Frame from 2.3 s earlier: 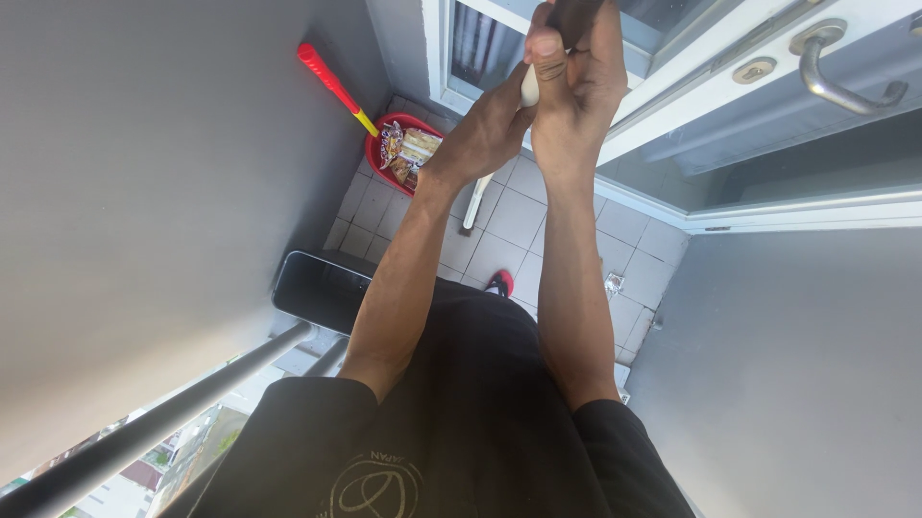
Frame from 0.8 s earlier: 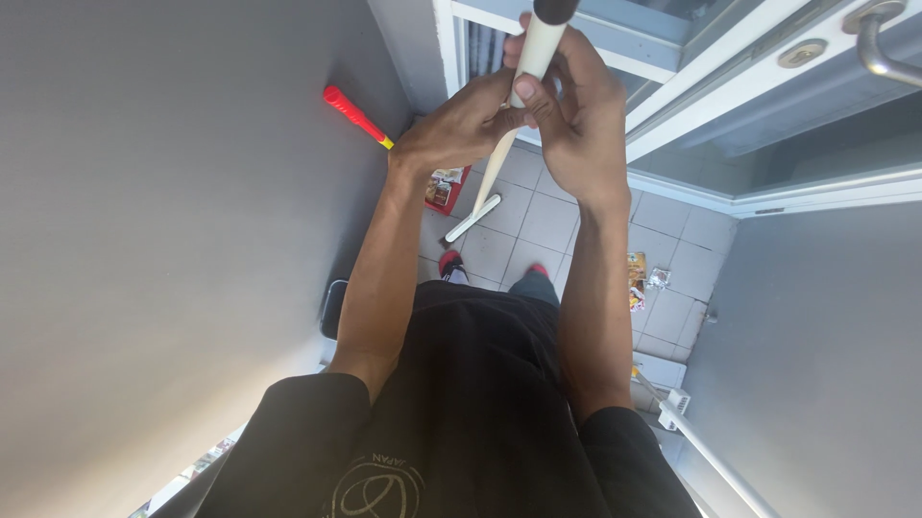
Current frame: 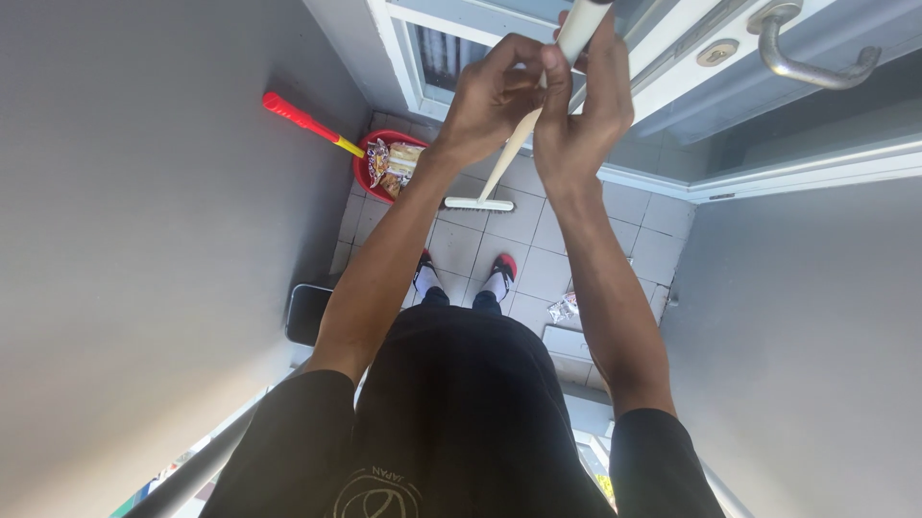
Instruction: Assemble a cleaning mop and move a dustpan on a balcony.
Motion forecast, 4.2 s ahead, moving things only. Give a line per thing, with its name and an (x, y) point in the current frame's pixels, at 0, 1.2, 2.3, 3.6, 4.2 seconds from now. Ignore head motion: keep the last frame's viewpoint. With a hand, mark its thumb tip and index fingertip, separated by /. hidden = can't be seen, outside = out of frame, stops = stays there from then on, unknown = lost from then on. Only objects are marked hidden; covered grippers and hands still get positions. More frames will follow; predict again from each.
white long-handled broom: (513, 147) (562, 91) (555, 90) (477, 160) (477, 160)
left hand: (548, 90)/(547, 61) outside outside (495, 172)/(483, 139) (363, 197)/(329, 172)
right hand: (547, 49)/outside outside outside (517, 164)/(548, 112) (407, 172)/(417, 100)

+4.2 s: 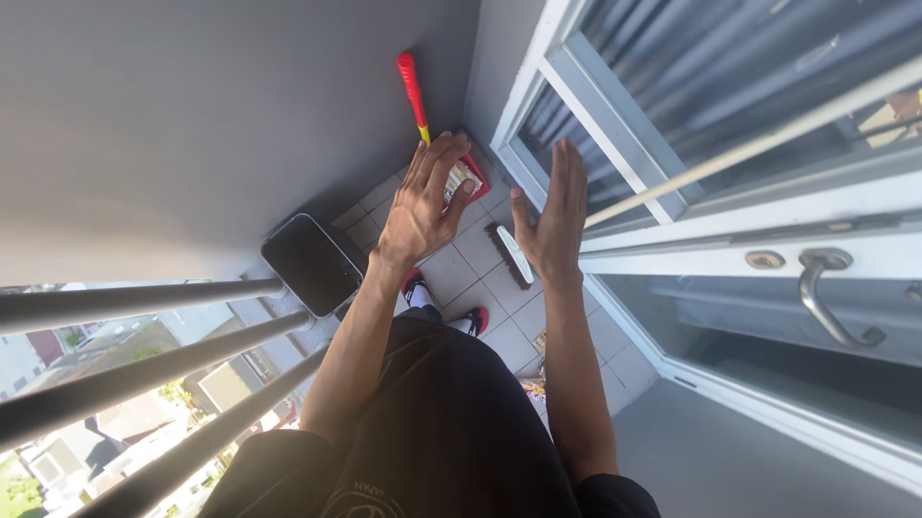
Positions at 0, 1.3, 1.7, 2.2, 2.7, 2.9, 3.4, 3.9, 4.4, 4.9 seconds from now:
red dustpan with red and yellow handle: (458, 170) (458, 170) (458, 170) (458, 170) (437, 174) (437, 177) (441, 179) (446, 185) (450, 207) (437, 207)
pile of snack wrappers: (461, 178) (461, 178) (461, 178) (461, 178) (461, 178) (461, 178) (447, 186) (452, 192) (459, 212) (441, 209)
left hand: (472, 183)/(463, 145) (388, 98)/(369, 71) (383, 74)/(363, 49) (394, 77)/(379, 58) (399, 73)/(381, 59) (406, 82)/(394, 68) (411, 81)/(394, 66) (402, 91)/(391, 64) (395, 128)/(371, 105) (376, 143)/(356, 125)
right hand: (514, 188)/(560, 143) (413, 83)/(420, 29) (409, 59)/(414, 12) (402, 69)/(408, 27) (399, 86)/(398, 49) (399, 82)/(398, 54) (399, 76)/(404, 62) (403, 82)/(404, 66) (400, 132)/(381, 108) (371, 145)/(359, 125)

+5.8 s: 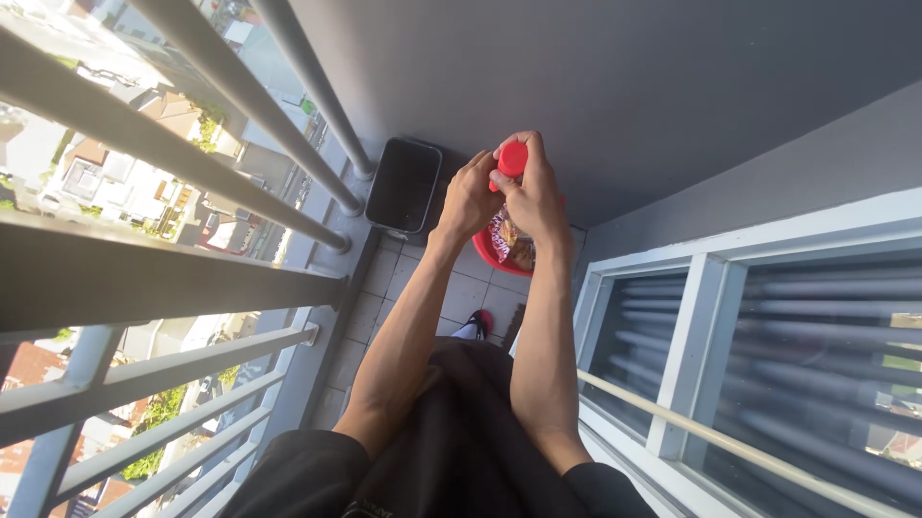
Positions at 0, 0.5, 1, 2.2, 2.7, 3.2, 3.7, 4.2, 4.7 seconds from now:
red dustpan with red and yellow handle: (507, 240) (435, 258) (403, 251) (424, 195) (412, 178) (405, 175) (406, 167) (408, 161) (412, 150)
pile of snack wrappers: (510, 242) (439, 256) (405, 251) (422, 188) (408, 172) (400, 170) (395, 165) (394, 160) (384, 157)
left hand: (503, 182)/(504, 158) (435, 212)/(439, 185) (401, 226)/(387, 204) (399, 200)/(379, 186) (403, 207)/(380, 201) (376, 233)/(385, 215) (380, 219)/(388, 223) (390, 235)/(392, 229) (392, 244)/(393, 230)
right hand: (493, 168)/(507, 146) (420, 200)/(427, 172) (405, 226)/(403, 203) (396, 221)/(397, 208) (397, 226)/(397, 209) (394, 233)/(391, 211) (378, 240)/(382, 216) (384, 243)/(384, 222) (386, 244)/(388, 225)

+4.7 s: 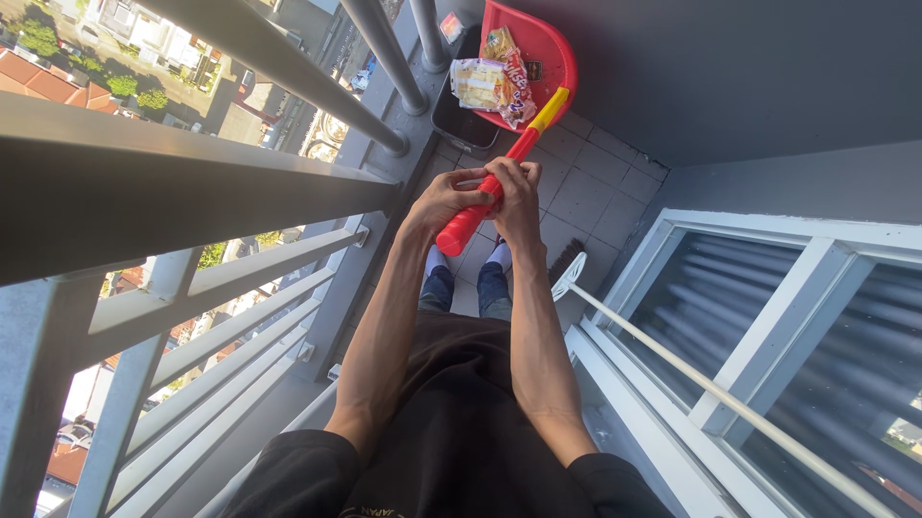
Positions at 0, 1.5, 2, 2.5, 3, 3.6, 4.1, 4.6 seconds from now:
red dustpan with red and yellow handle: (530, 78) (513, 60) (509, 54) (505, 45) (500, 45) (512, 84) (558, 120) (596, 164)
pile of snack wrappers: (494, 82) (479, 79) (479, 84) (480, 87) (473, 114) stops
left hand: (489, 196)/(486, 173) (455, 197)/(460, 165) (454, 204)/(459, 168) (458, 213)/(460, 170) (456, 212)/(455, 168) (471, 198)/(473, 163) (519, 188)/(533, 156) (570, 176)/(580, 184)
right hand: (478, 191)/(485, 171) (477, 157)/(490, 134) (475, 160)/(489, 133) (474, 160)/(487, 129) (472, 160)/(484, 129) (494, 155)/(480, 140) (550, 169)/(528, 141) (560, 183)/(579, 158)

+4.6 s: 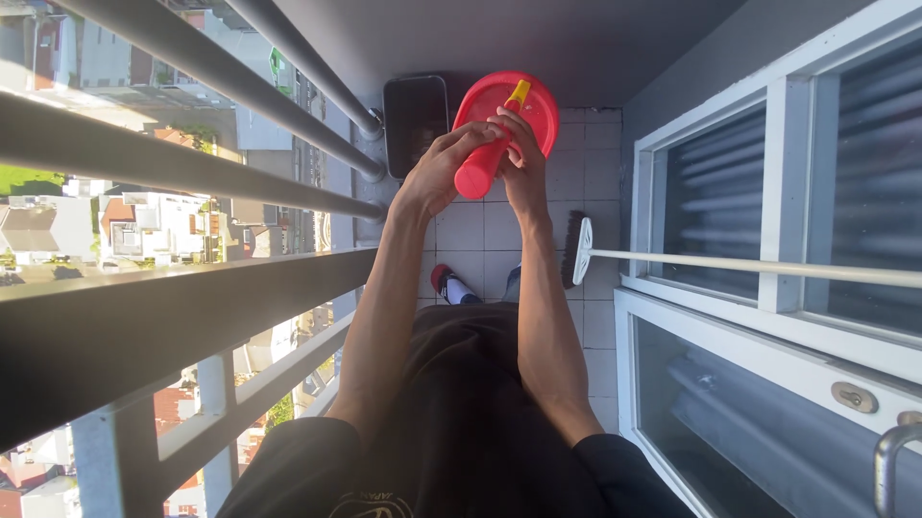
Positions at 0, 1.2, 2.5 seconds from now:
red dustpan with red and yellow handle: (507, 112) (607, 156) (603, 128)
left hand: (485, 130)/(501, 134) (619, 80)/(621, 79) (637, 75)/(627, 46)
right hand: (493, 148)/(495, 118) (615, 105)/(620, 79) (616, 71)/(617, 64)

